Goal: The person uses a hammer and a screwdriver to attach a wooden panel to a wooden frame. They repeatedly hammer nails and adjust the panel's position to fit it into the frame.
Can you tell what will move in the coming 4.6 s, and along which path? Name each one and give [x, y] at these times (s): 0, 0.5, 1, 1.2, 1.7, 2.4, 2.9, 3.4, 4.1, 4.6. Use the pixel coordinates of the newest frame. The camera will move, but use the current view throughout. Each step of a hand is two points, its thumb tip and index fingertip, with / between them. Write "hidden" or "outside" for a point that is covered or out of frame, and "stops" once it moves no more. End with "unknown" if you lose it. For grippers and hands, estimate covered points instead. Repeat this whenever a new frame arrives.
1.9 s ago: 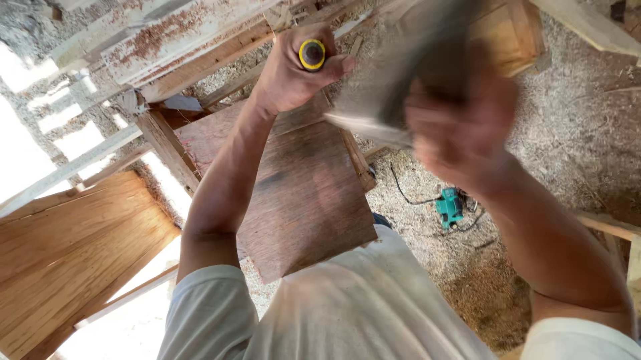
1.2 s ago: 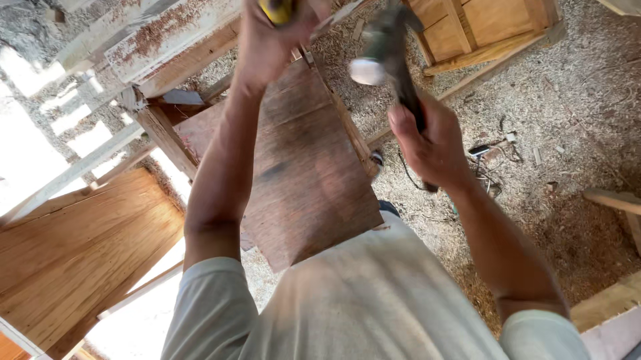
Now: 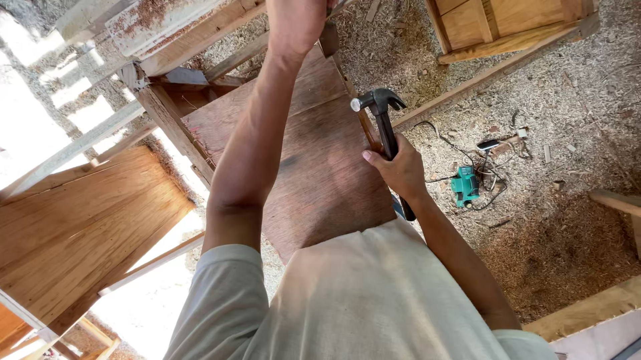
black claw hammer: [386, 135] [384, 135] [412, 49] [423, 48] [402, 123] [390, 137] [465, 81] [433, 89] [382, 96] [372, 68]
chisel with yellow and black handle: hidden hidden hidden hidden hidden [352, 9] [366, 22] outside [223, 182] [216, 162]
reddish-brown plywood panel: [302, 158] [301, 156] [299, 160] [299, 160] [299, 160] [299, 160] [299, 160] [299, 160] [288, 151] [277, 134]
right hand: [365, 154]/[381, 150] [363, 155]/[379, 151] [435, 97]/[442, 82] [406, 87]/[421, 90] [398, 136]/[395, 148] [374, 149]/[379, 161] [443, 116]/[437, 116] [405, 107]/[409, 110] [368, 113]/[374, 109] [356, 87]/[364, 86]

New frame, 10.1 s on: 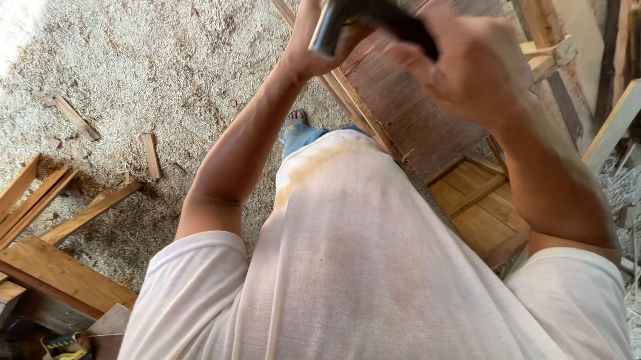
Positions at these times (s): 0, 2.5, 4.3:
black claw hammer: [391, 20] [508, 108] [389, 80]
right hand: [413, 54]/[427, 31] [574, 31]/[560, 45] [375, 83]/[377, 105]

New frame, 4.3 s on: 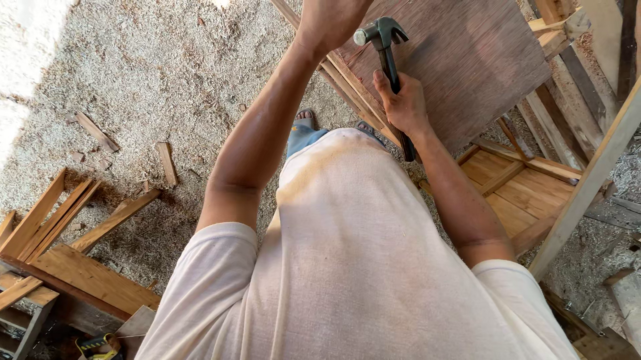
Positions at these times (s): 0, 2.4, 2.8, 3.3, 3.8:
black claw hammer: [390, 70] [431, 94] [439, 91] [432, 82] [433, 47]
right hand: [375, 74]/[379, 97] [423, 98]/[414, 115] [430, 97]/[420, 114] [424, 90]/[415, 108] [419, 67]/[410, 79]

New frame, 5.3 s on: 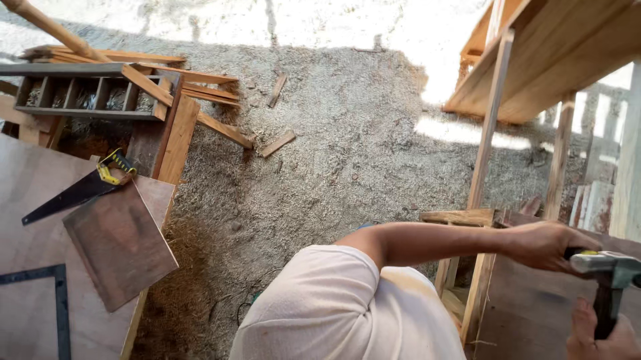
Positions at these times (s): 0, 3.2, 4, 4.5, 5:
black claw hammer: [607, 298] outside outside outside outside
chisel with yellow and black handle: [578, 255] [506, 359] outside outside outside
left hand: [596, 283]/[622, 259] outside/[528, 350] unknown
right hand: [577, 267]/[581, 285] outside outside outside outside

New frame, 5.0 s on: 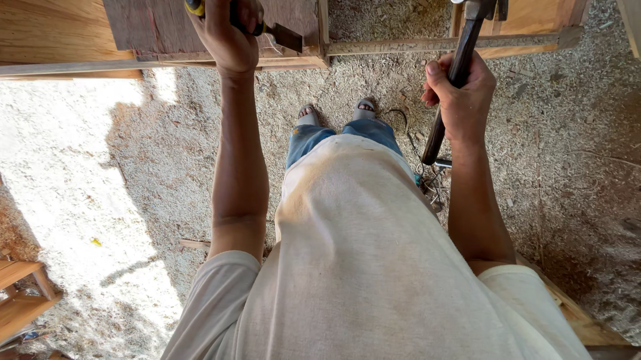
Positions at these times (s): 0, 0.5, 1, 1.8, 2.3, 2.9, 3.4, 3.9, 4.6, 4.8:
black claw hammer: [462, 58] [407, 12] [309, 30] [345, 26] [389, 18] [432, 36] [412, 13] [338, 29] [405, 9] [365, 37]
chisel with yellow and black handle: [254, 27] [263, 31] [271, 35] [233, 28] hidden hidden outside hidden hidden hidden
reddish-brown plywood panel: [180, 14] [180, 14] [180, 14] [253, 6] [154, 41] stops
left hand: outside/[233, 8] [284, 10]/[289, 26] [296, 23]/[296, 26] outside/[219, 4] unknown
right hand: [431, 63]/[436, 69] [403, 50]/[404, 37] [305, 52]/[311, 16] [305, 11]/[326, 15] [360, 7]/[372, 27] [407, 31]/[419, 49] [372, 49]/[383, 25] [336, 58]/[373, 45] [392, 59]/[408, 50] [364, 59]/[396, 52]

